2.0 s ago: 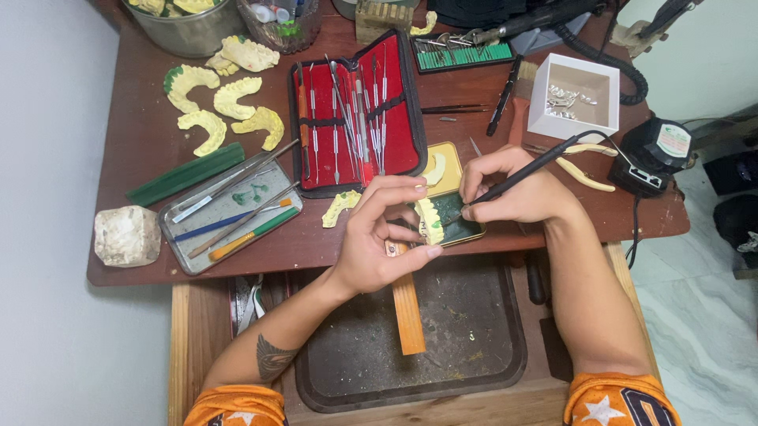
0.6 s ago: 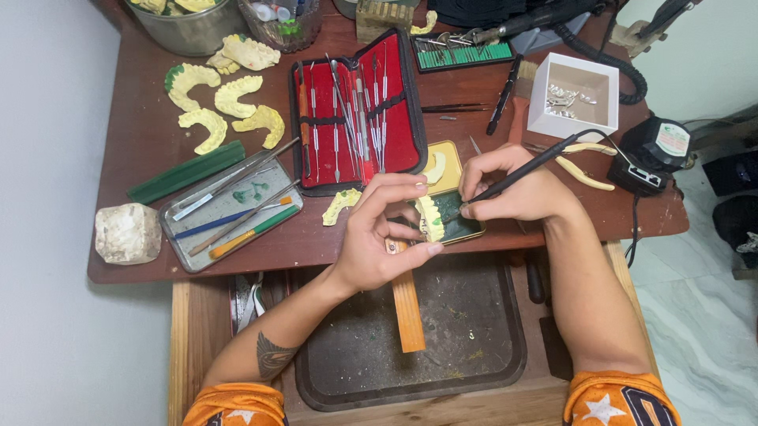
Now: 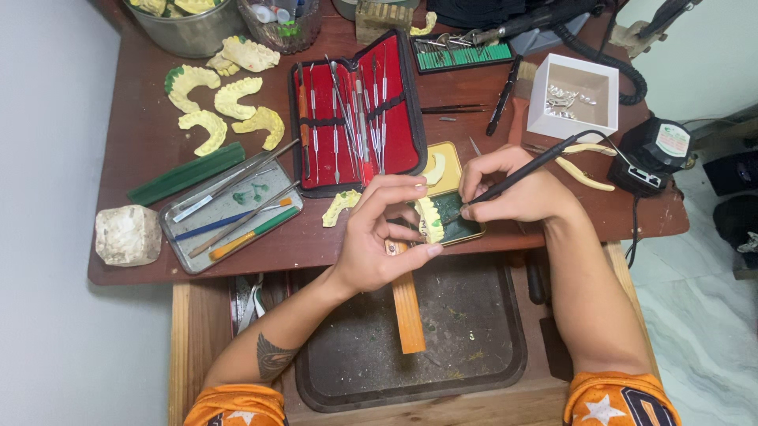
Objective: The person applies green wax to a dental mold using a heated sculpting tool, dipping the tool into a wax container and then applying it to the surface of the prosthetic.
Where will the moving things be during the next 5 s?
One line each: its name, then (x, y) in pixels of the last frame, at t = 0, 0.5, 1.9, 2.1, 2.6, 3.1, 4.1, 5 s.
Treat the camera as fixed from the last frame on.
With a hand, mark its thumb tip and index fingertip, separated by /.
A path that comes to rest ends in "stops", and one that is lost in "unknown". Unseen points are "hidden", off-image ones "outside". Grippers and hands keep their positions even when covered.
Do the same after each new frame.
yellow dental mold with green wax spot: (429, 220) (429, 220) (433, 317) (434, 327) (433, 330) (434, 332) (434, 335) (436, 340)
black corded heated wax pen: (516, 176) (517, 176) (620, 324) (621, 334) stops
left hand: (440, 250)/(425, 193) (439, 250)/(423, 193) (431, 344)/(451, 271) (431, 354)/(452, 279) (430, 360)/(450, 284) (432, 364)/(450, 286) (433, 368)/(451, 289) (435, 376)/(453, 293)
right hand: (461, 214)/(464, 205) (461, 213)/(465, 204) (540, 328)/(564, 316) (538, 339)/(565, 324) (532, 342)/(561, 328) (533, 344)/(560, 330) (537, 347)/(562, 332) (541, 347)/(566, 333)

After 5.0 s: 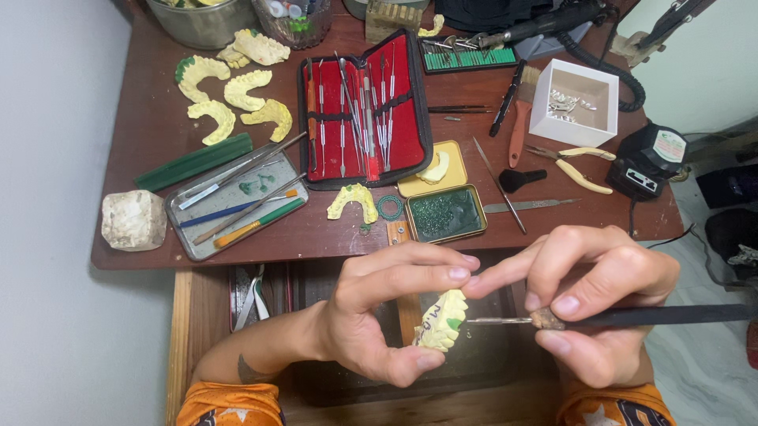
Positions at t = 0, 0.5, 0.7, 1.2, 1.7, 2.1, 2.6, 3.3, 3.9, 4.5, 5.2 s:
yellow dental mold with green wax spot: (442, 321) (441, 320) (441, 320) (442, 319) (443, 309) (423, 281) (407, 262) (408, 260) (410, 259) (410, 262) (411, 266)
black corded heated wax pen: (618, 317) (619, 316) (619, 315) (620, 314) (632, 293) (543, 174) (521, 173) stops
left hand: (440, 355)/(460, 276) (439, 353)/(459, 278) (440, 352)/(459, 276) (440, 354)/(459, 275) (443, 348)/(455, 271) (442, 331)/(416, 259) (428, 305)/(389, 240) (429, 305)/(394, 238) (429, 302)/(394, 239) (430, 305)/(395, 242) (431, 308)/(397, 245)
right hand: (543, 328)/(568, 313) (544, 327)/(568, 311) (544, 327)/(568, 311) (542, 326)/(567, 311) (567, 291)/(593, 274) (474, 196)/(490, 183) (461, 203)/(469, 196) stops

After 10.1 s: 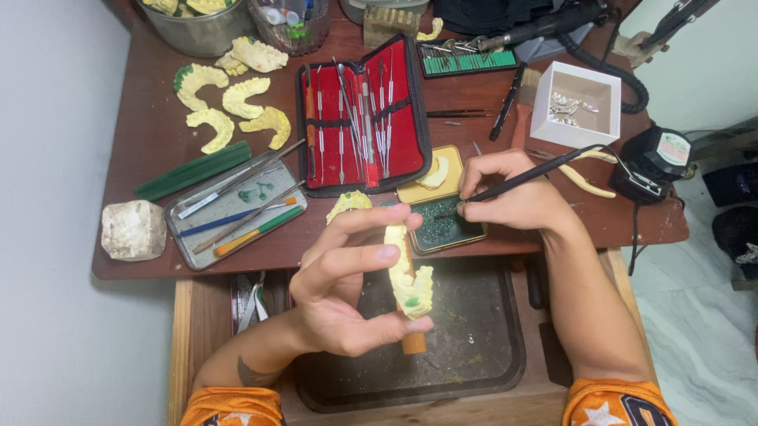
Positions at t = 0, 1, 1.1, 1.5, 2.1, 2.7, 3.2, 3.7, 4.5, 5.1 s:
yellow dental mold with green wax spot: (407, 277) (408, 279) (409, 279) (409, 279) (408, 278) (408, 277) (409, 278) (416, 265) (427, 319) (422, 326)
black corded heated wax pen: (521, 179) (521, 178) (521, 179) (522, 178) (522, 178) (522, 178) (520, 179) (616, 213) (611, 324) (605, 331)
left hand: (428, 320)/(391, 256) (430, 323)/(392, 261) (430, 322)/(392, 261) (430, 322)/(393, 258) (428, 322)/(391, 257) (429, 321)/(393, 256) (428, 319)/(394, 258) (435, 311)/(405, 245) (417, 350)/(441, 285) (402, 349)/(446, 289)
right hand: (462, 210)/(468, 204) (461, 208)/(468, 204) (460, 208)/(467, 204) (462, 208)/(469, 204) (460, 208)/(469, 204) (460, 208)/(468, 204) (461, 208)/(469, 205) (526, 227)/(547, 202) (532, 327)/(558, 316) (529, 336)/(555, 322)

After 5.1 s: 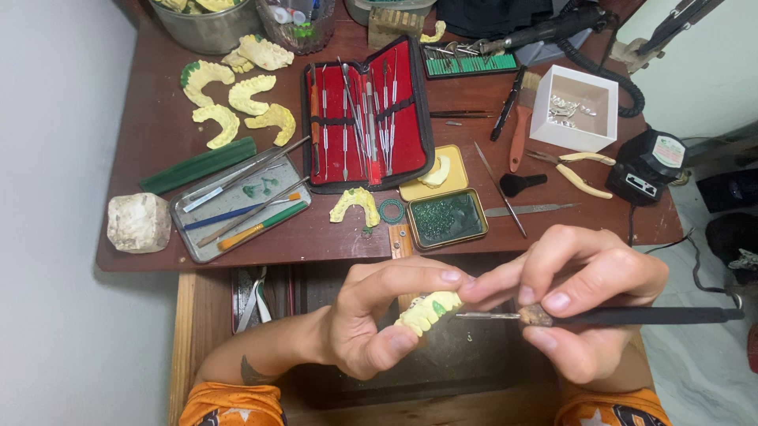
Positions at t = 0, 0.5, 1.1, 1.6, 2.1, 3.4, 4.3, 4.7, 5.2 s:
black corded heated wax pen: (604, 316) (598, 317) (597, 319) (597, 316) (598, 315) (596, 319) (598, 317) (614, 314) (628, 307)
left hand: (409, 334)/(450, 278) (410, 337)/(450, 282) (413, 337)/(449, 285) (411, 336)/(448, 284) (413, 335)/(449, 283) (412, 339)/(450, 283) (416, 338)/(451, 284) (424, 353)/(448, 293) (434, 349)/(432, 293)
right hand: (530, 322)/(556, 307) (526, 325)/(553, 310) (526, 325)/(553, 310) (526, 323)/(549, 308) (526, 323)/(551, 308) (525, 323)/(554, 313) (528, 322)/(559, 311) (548, 323)/(574, 308) (572, 310)/(596, 290)

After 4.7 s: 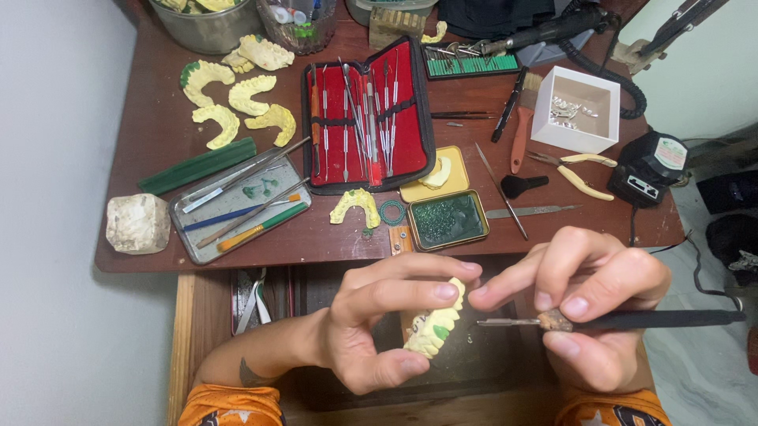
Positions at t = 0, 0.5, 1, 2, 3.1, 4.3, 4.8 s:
yellow dental mold with green wax spot: (436, 322) (434, 305) (427, 288) (381, 201) (381, 186) (381, 237) (383, 253)
black corded heated wax pen: (616, 319) (630, 312) (557, 183) (515, 178) stops
left hand: (424, 358)/(448, 297) (434, 353)/(432, 297) (431, 340)/(419, 283) (340, 197)/(362, 180) (329, 182)/(365, 170) (395, 235)/(394, 213) (403, 252)/(390, 227)
right hand: (549, 328)/(576, 312) (573, 315)/(598, 295) (484, 208)/(503, 195) (458, 210)/(465, 202) stops

